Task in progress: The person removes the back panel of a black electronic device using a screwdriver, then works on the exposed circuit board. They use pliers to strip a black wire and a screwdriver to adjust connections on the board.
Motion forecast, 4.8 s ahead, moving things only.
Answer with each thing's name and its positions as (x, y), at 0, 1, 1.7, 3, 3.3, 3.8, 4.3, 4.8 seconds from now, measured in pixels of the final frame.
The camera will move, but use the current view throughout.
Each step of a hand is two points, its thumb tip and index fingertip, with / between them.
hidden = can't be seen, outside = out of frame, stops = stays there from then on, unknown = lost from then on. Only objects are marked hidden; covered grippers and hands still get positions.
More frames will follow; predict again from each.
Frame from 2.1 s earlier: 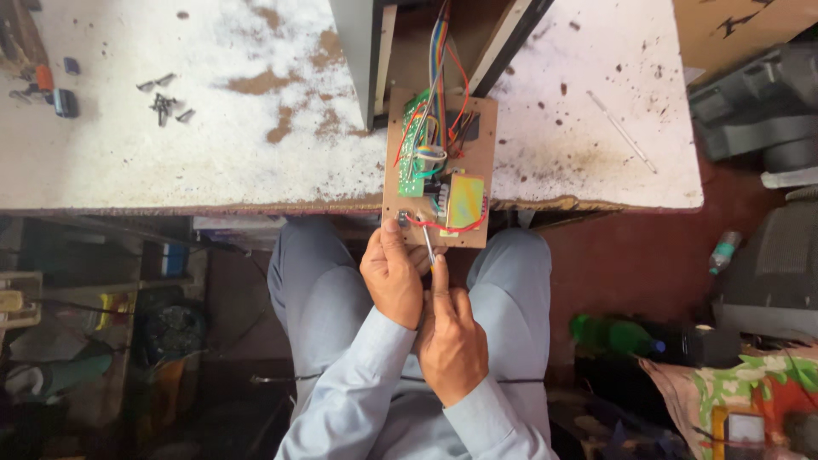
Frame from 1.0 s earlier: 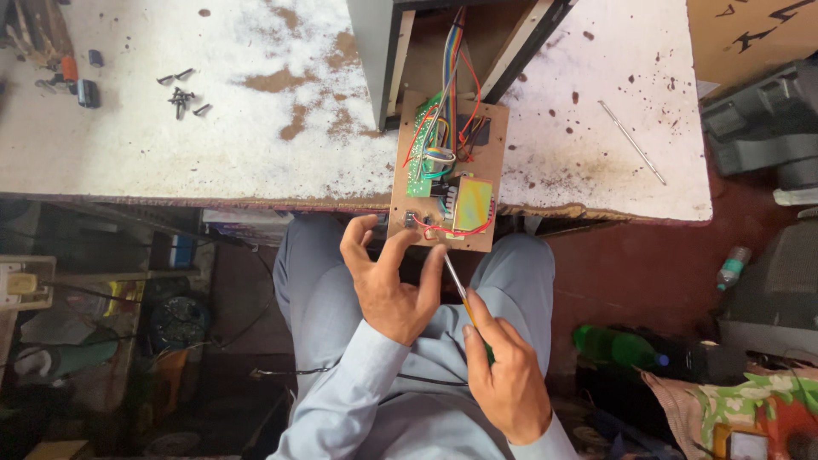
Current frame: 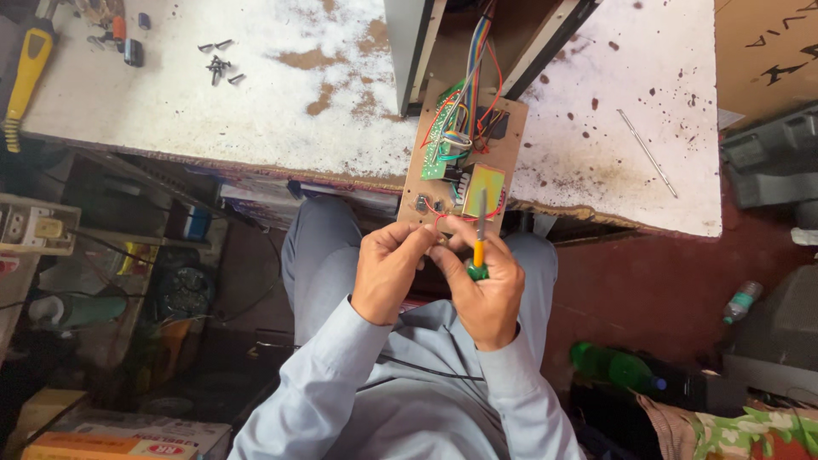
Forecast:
green-handled screwdriver: (479, 252) (574, 266) (637, 144) (624, 153) stops
left hand: (429, 229)/(440, 239) (427, 209)/(436, 216) (429, 240)/(434, 236) (429, 251)/(448, 225) (432, 248)/(444, 228) (433, 219)/(440, 212) (438, 227)/(442, 221) (437, 228)/(443, 218)
right hand: (439, 249)/(450, 223) (522, 257)/(526, 247) (620, 158)/(637, 146) (449, 235)/(454, 220) (456, 238)/(454, 232) (498, 242)/(479, 255) (456, 233)/(462, 225) (477, 237)/(468, 236)

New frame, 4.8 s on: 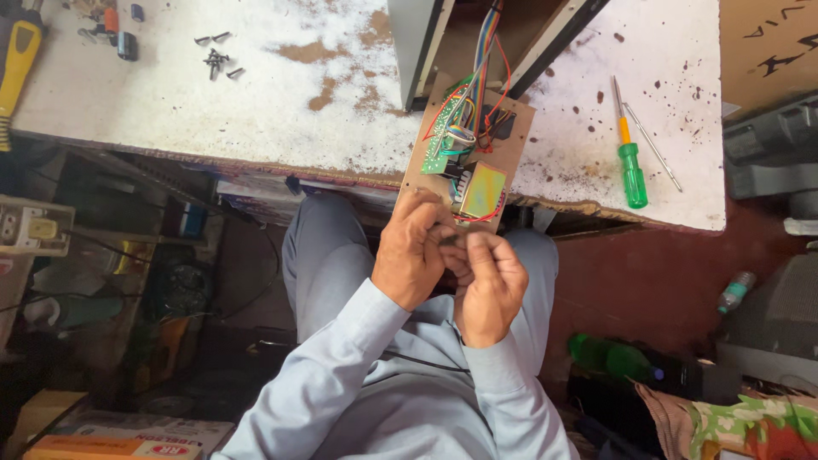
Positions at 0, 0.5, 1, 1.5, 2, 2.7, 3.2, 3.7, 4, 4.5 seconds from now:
blue-handled cutting pliers: hidden hidden hidden hidden hidden (385, 193) (369, 217) (348, 223) (334, 227) (438, 313)
wooden tool drawer: hidden hidden hidden hidden (363, 197) (358, 209) (359, 212) (353, 206) (349, 208) (369, 202)
left hand: (441, 228)/(447, 219) (435, 223)/(438, 217) (439, 235)/(443, 224) (367, 252)/(350, 238) (354, 238)/(372, 231) (369, 263)/(379, 248) (374, 269)/(385, 250) (373, 269)/(372, 267) (372, 265)/(370, 270) (363, 207)/(377, 199)
right hand: (481, 236)/(471, 235) (459, 272)/(467, 289) (457, 240)/(451, 239) (383, 236)/(384, 215) (374, 202)/(387, 181) (380, 216)/(378, 192) (381, 219)/(380, 205) (372, 220)/(363, 215) (366, 230)/(349, 225) (463, 307)/(459, 296)

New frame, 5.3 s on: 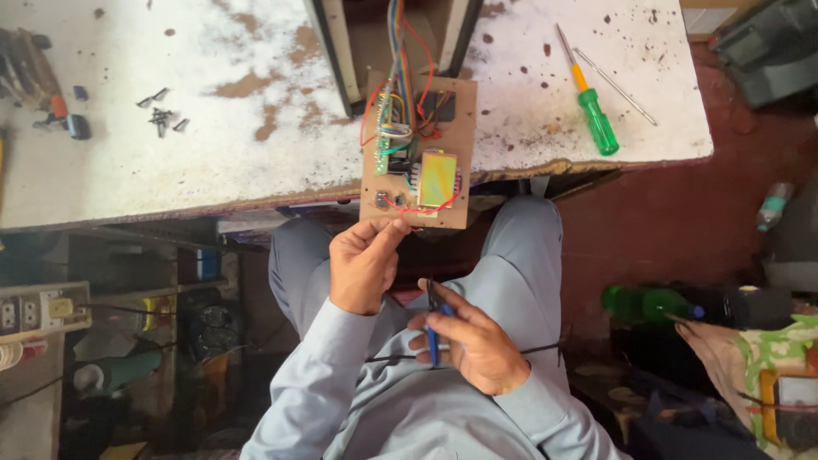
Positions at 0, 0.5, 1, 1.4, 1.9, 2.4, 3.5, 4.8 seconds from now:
green-handled screwdriver: (588, 96) (588, 96) (588, 96) (588, 96) (588, 96) (588, 96) (588, 96) (653, 115)
blue-handled cutting pliers: (436, 322) (431, 264) (429, 260) (431, 256) (442, 260) (450, 267) (651, 75) (621, 82)
brown back panel with circuit board: (419, 151) (419, 151) (419, 151) (419, 151) (419, 151) (419, 151) (413, 154) (402, 159)
left hand: (398, 221)/(405, 229) (402, 217)/(406, 225) (405, 219)/(413, 220) (404, 223)/(411, 232) (406, 226)/(410, 236) (391, 233)/(394, 236) (402, 212)/(404, 202) (377, 230)/(401, 195)
right hand: (435, 317)/(422, 290) (418, 270)/(409, 268) (417, 267)/(408, 266) (418, 265)/(407, 261) (426, 260)/(416, 274) (429, 271)/(430, 267) (639, 102)/(663, 78) (675, 138)/(690, 116)

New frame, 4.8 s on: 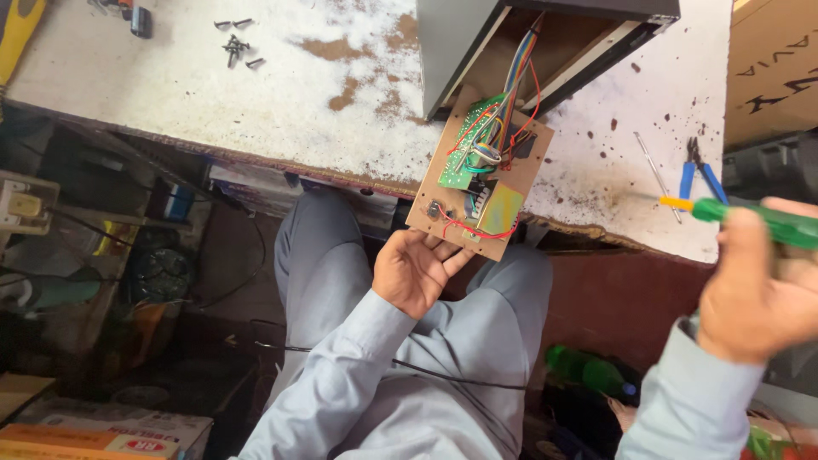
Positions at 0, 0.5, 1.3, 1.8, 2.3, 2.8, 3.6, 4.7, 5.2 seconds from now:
green-handled screwdriver: (729, 215) (550, 256) (531, 251) (536, 257) (560, 255) (645, 280) (540, 331) (500, 313) (541, 309)
small black cord grommet: hidden hidden hidden hidden hidden hidden (417, 271) (457, 299) (457, 301)
left hand: (420, 234)/(448, 207) (441, 229)/(435, 211) (443, 227)/(440, 208) (443, 231)/(438, 209) (425, 231)/(441, 205) (429, 215)/(445, 202) (401, 266)/(412, 263) (449, 289)/(446, 299) (450, 283)/(457, 299)
right hand: (739, 239)/(755, 225) (521, 244)/(563, 236) (523, 245)/(599, 235) (485, 254)/(486, 213) (563, 253)/(635, 260) (661, 288)/(762, 306) (532, 322)/(557, 290) (477, 291)/(476, 293) (514, 284)/(508, 294)

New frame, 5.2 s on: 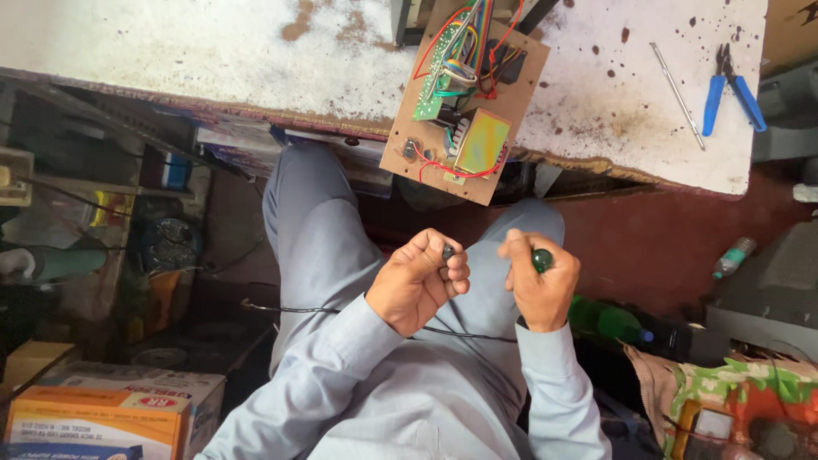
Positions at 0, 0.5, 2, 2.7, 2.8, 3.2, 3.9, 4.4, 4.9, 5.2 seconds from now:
green-handled screwdriver: (541, 259) (503, 280) (636, 31) (664, 48) stops
black power cord: (437, 331) (437, 331) (437, 331) (417, 320) (421, 322) (499, 311) (498, 278) (490, 282) (479, 284) (479, 274)
small black cord grommet: (447, 253) (453, 248) (340, 90) (351, 50) stops
left hand: (436, 234)/(445, 251) (438, 237)/(455, 241) (345, 105)/(344, 87) (324, 134)/(317, 140) (396, 226)/(389, 230) (422, 316)/(425, 293) (442, 281)/(449, 257) (462, 267)/(479, 271) (431, 299)/(447, 294) (394, 281)/(410, 276)
right hand: (511, 233)/(505, 245) (464, 260)/(474, 235) (616, 66)/(617, 48) (546, 322)/(539, 325) (553, 315)/(548, 315) (707, 264)/(699, 262) (471, 307)/(464, 292) (504, 288)/(477, 276) (558, 270)/(539, 250) (590, 263)/(578, 252)

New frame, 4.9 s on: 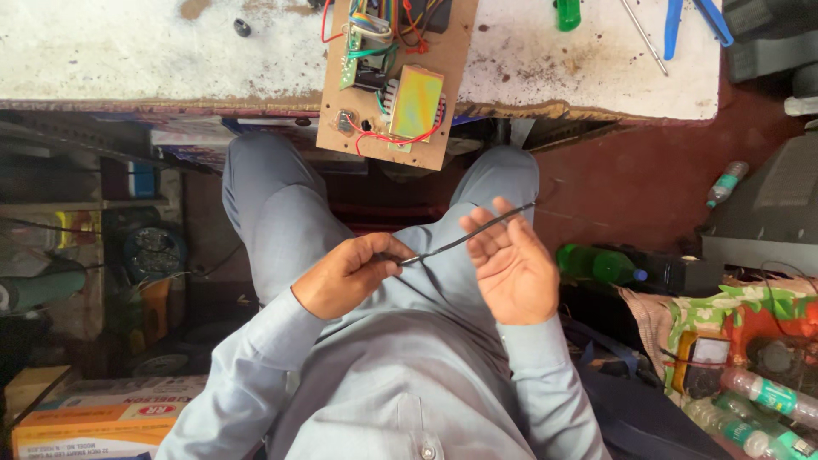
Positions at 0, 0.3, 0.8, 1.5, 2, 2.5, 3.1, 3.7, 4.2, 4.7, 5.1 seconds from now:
blue-handled cutting pliers: (690, 19) (690, 19) (690, 19) (690, 19) (682, 8) (683, 147) (585, 237) (596, 239) (573, 231) (417, 249) (347, 244)
black power cord: (441, 249) (441, 240) (490, 188) (511, 195) (503, 189) (515, 169) (543, 211) (543, 217) (507, 222) (310, 215) (283, 222)
left hand: (394, 271)/(410, 263) (358, 257)/(374, 250) (490, 188)/(498, 183) (505, 202)/(499, 208) (503, 189)/(489, 206) (504, 181)/(514, 185) (547, 215)/(552, 218) (554, 222)/(555, 219) (518, 229)/(528, 222) (369, 255)/(386, 253) (292, 242)/(293, 244)
right hand: (522, 224)/(501, 206) (550, 212)/(538, 202) (430, 258)/(420, 247) (520, 194)/(513, 189) (645, 26)/outside (677, 152)/(666, 145) (554, 232)/(571, 207) (574, 230)/(574, 228) (543, 236)/(552, 221) (407, 260)/(401, 256) (336, 251)/(329, 250)

